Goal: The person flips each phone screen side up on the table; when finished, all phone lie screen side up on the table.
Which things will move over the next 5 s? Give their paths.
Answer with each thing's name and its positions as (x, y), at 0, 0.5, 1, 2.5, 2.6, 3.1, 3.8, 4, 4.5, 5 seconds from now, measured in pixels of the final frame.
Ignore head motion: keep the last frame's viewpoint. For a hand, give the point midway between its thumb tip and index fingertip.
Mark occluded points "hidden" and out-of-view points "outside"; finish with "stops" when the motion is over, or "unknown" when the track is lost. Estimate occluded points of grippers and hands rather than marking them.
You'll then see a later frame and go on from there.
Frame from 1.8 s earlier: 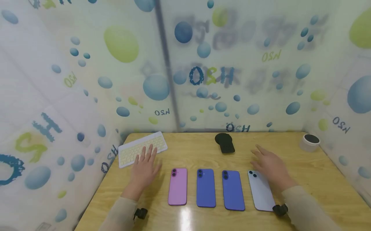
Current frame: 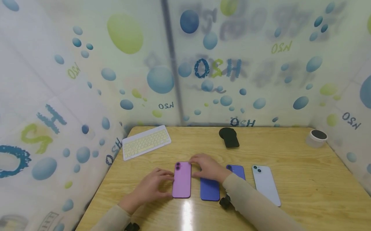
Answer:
pink smartphone: (181, 180) (182, 180) (182, 179) (178, 178) (177, 178) (174, 178) (173, 179) (172, 178) (171, 178) (169, 178)
left hand: (171, 188) (171, 189) (171, 188) (173, 185) (172, 184) (169, 181) (166, 181) (165, 181) (162, 182) (159, 183)
right hand: (187, 170) (186, 170) (186, 170) (177, 166) (176, 166) (172, 166) (172, 166) (174, 167) (173, 171) (173, 171)

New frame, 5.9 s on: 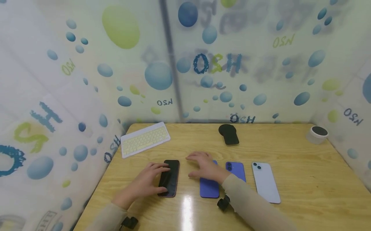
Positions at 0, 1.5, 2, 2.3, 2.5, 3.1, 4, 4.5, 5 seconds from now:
blue smartphone: (209, 183) (209, 183) (209, 179) (209, 179) (210, 179) (208, 179) (205, 178) stops
left hand: (166, 180) (198, 183) (199, 184) (198, 184) (199, 184) (198, 185) (200, 185) (199, 182) (197, 180)
right hand: (183, 167) (213, 169) (213, 170) (212, 169) (212, 169) (211, 168) (206, 165) (202, 164) (199, 164)

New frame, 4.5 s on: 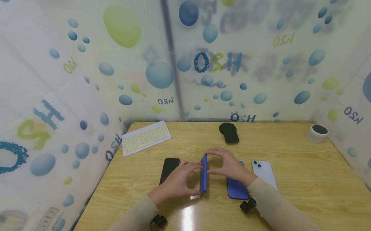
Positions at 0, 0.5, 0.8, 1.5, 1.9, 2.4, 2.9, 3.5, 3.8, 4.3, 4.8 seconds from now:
blue smartphone: (203, 175) (202, 175) (201, 175) (198, 174) (198, 173) (199, 174) (199, 176) (202, 167) stops
left hand: (199, 180) (198, 178) (196, 177) (191, 176) (188, 177) (187, 180) (185, 184) (193, 180) (203, 180) (217, 182) (225, 183)
right hand: (203, 162) (200, 162) (198, 162) (200, 164) (200, 166) (200, 167) (200, 168) (212, 167) (224, 167) (237, 169) (241, 169)

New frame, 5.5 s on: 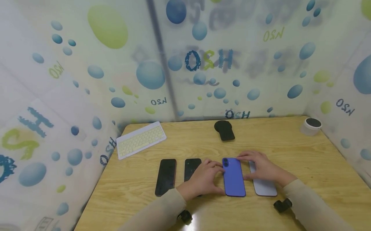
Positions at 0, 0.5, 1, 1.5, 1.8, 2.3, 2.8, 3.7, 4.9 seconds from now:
blue smartphone: (234, 177) (234, 177) (233, 177) (232, 176) (230, 174) (225, 174) (222, 172) (218, 172) (214, 172)
left hand: (222, 182) (222, 183) (223, 182) (222, 182) (223, 182) (223, 180) (222, 177) (219, 175) (213, 175)
right hand: (236, 168) (236, 168) (236, 167) (235, 165) (233, 162) (228, 161) (224, 161) (220, 160) (222, 164)

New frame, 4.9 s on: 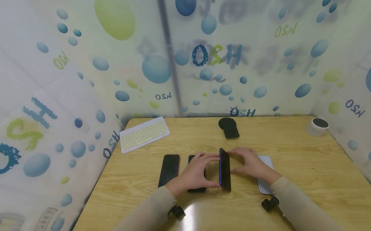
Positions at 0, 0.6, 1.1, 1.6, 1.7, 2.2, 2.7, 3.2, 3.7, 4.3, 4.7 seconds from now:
blue smartphone: (224, 170) (224, 170) (225, 170) (227, 168) (226, 163) stops
pale blue smartphone: (265, 183) (265, 183) (265, 183) (265, 183) (265, 183) (265, 183) (265, 183) (265, 183) (271, 173) stops
left hand: (217, 172) (213, 173) (212, 176) (213, 177) (214, 176) (228, 176) (245, 180) (253, 182) (256, 182) stops
right hand: (226, 162) (226, 163) (226, 163) (227, 163) (230, 162) (249, 162) (266, 161) (268, 164) stops

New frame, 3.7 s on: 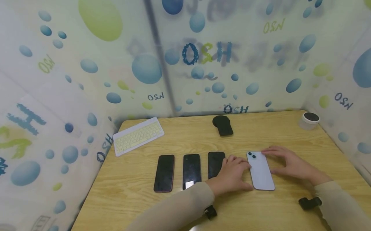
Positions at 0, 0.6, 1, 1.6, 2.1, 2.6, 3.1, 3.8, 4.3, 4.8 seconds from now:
pale blue smartphone: (260, 171) (260, 170) (259, 170) (258, 170) (257, 170) (253, 169) (248, 167) (245, 167) (241, 168) (242, 167)
left hand: (250, 178) (251, 178) (251, 178) (250, 178) (251, 178) (254, 176) (251, 172) (246, 170) (243, 170) (239, 170)
right hand: (262, 162) (261, 163) (261, 162) (262, 161) (261, 158) (257, 157) (251, 155) (245, 156) (244, 157) (246, 161)

